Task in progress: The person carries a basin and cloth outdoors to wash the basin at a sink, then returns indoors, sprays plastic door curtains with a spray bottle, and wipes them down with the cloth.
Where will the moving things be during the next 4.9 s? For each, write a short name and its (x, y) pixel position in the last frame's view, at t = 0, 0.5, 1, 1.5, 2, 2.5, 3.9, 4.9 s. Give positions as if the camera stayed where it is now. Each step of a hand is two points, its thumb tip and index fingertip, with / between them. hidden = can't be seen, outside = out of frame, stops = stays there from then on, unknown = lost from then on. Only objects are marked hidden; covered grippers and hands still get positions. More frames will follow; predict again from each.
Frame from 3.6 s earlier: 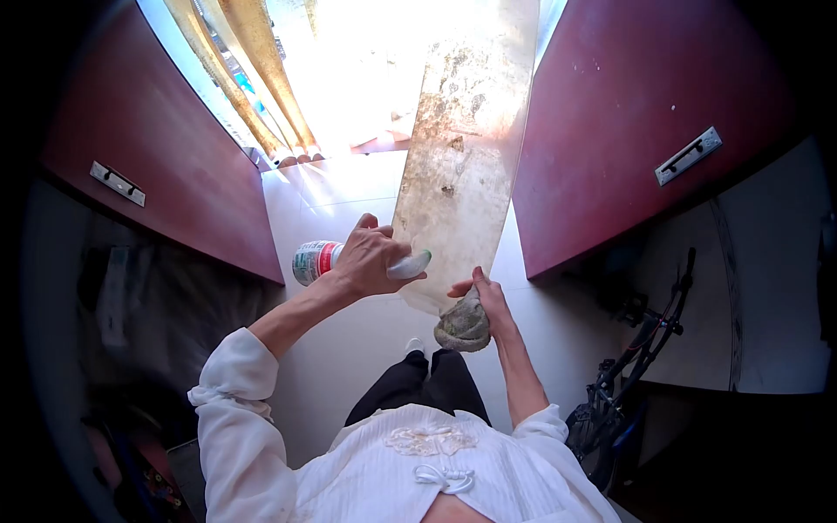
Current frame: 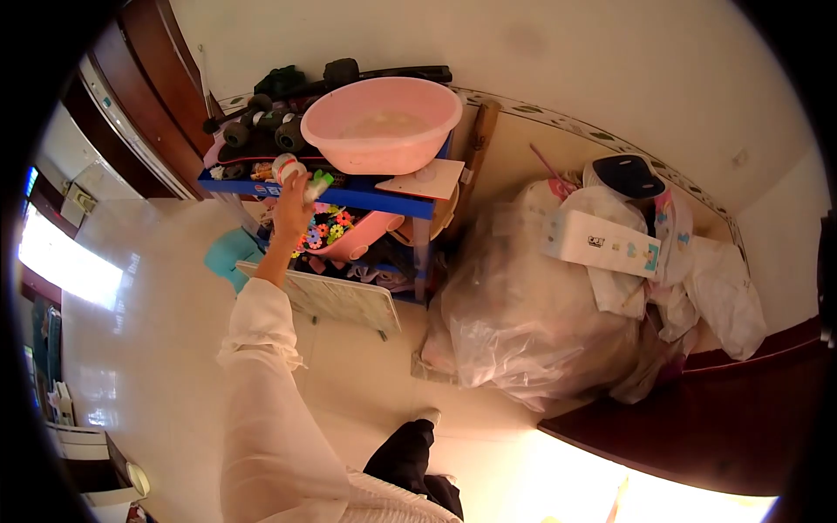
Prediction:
left hand: (307, 196)/(305, 171) (329, 203)/(323, 170) (413, 330)/(416, 314) outside outside outside outside outside

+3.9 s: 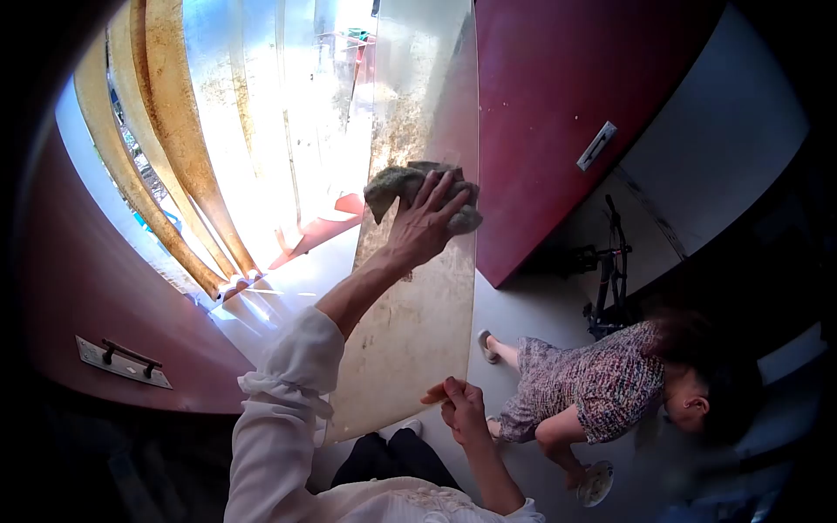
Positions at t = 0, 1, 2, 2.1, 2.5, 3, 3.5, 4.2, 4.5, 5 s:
gray-green cleaning cloth: (418, 194) (440, 235) (451, 158) (436, 89) (461, 302) (429, 116) (468, 314) (456, 352) (454, 297) (438, 409)
stained translucent plastic curtain strip: (421, 235) (412, 222) (470, 174) (481, 179) (481, 183) (487, 184) (466, 187) (459, 212) (478, 232) (449, 248)
left hand: (454, 224)/(462, 188) (474, 285)/(472, 266) (470, 171)/(479, 156) (463, 108)/(464, 91) (464, 301)/(473, 289) (411, 94)/(441, 105) (461, 279)/(478, 292) (454, 330)/(466, 337) (435, 275)/(459, 280) (435, 395)/(438, 391)
right hand: (449, 379)/(433, 393) (460, 361)/(451, 373) (497, 352)/(486, 368) (497, 349)/(485, 364) (512, 322)/(500, 333) (525, 323)/(518, 337) (511, 324)/(504, 337) (499, 327)/(491, 340) (500, 320)/(491, 333) (495, 326)/(486, 339)

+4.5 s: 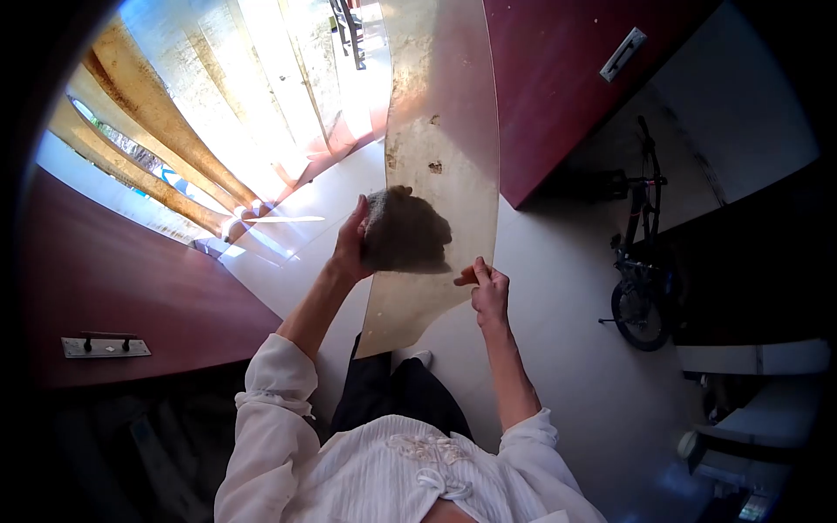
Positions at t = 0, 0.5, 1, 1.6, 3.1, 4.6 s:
gray-green cleaning cloth: (404, 231) (408, 359) (340, 380) (319, 429) (428, 295) (343, 325)
stained translucent plastic curtain strip: (442, 144) (414, 166) (341, 216) (333, 261) (429, 265) (370, 217)
left hand: (375, 205)/(414, 208) (403, 344)/(411, 337) (335, 367)/(347, 360) (321, 426)/(324, 407) (456, 323)/(463, 293) (348, 332)/(356, 323)
right hand: (478, 257)/(467, 273) (473, 265)/(462, 281) (406, 350)/(408, 347) (380, 366)/(380, 361) (453, 442)/(451, 409) (427, 365)/(404, 342)

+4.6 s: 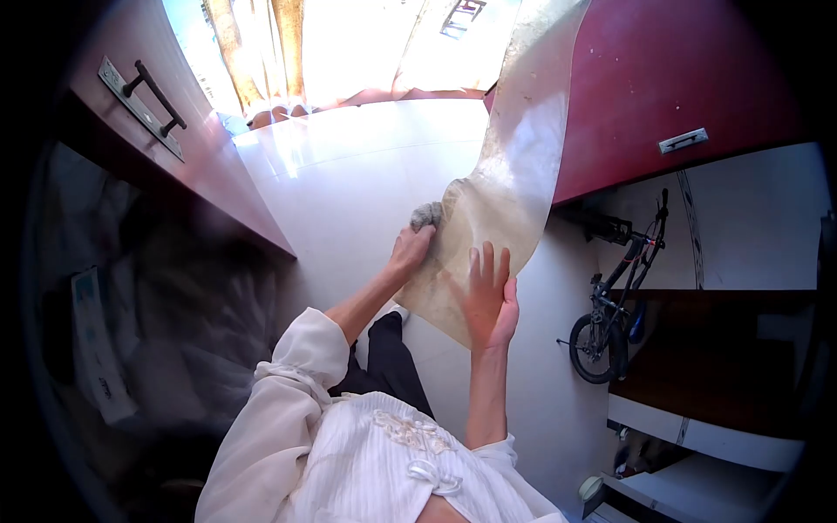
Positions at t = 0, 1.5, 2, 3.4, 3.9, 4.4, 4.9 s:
gray-green cleaning cloth: (426, 222) (439, 340) (413, 305) (467, 270) (491, 292) (490, 248) (559, 289)
stained translucent plastic curtain strip: (523, 144) (518, 170) (542, 185) (513, 191) (528, 204) (538, 178) (574, 173)
left hand: (433, 229)/(435, 226) (451, 347)/(454, 342) (420, 287)/(430, 285) (499, 287)/(505, 267) (495, 302)/(506, 278) (493, 260)/(500, 242) (538, 305)/(566, 310)
right hand: (516, 278)/(510, 250) (500, 280)/(497, 278) (506, 307)/(504, 299) (507, 345)/(495, 317) (519, 385)/(509, 377) (508, 409)/(497, 409) (553, 415)/(539, 416)

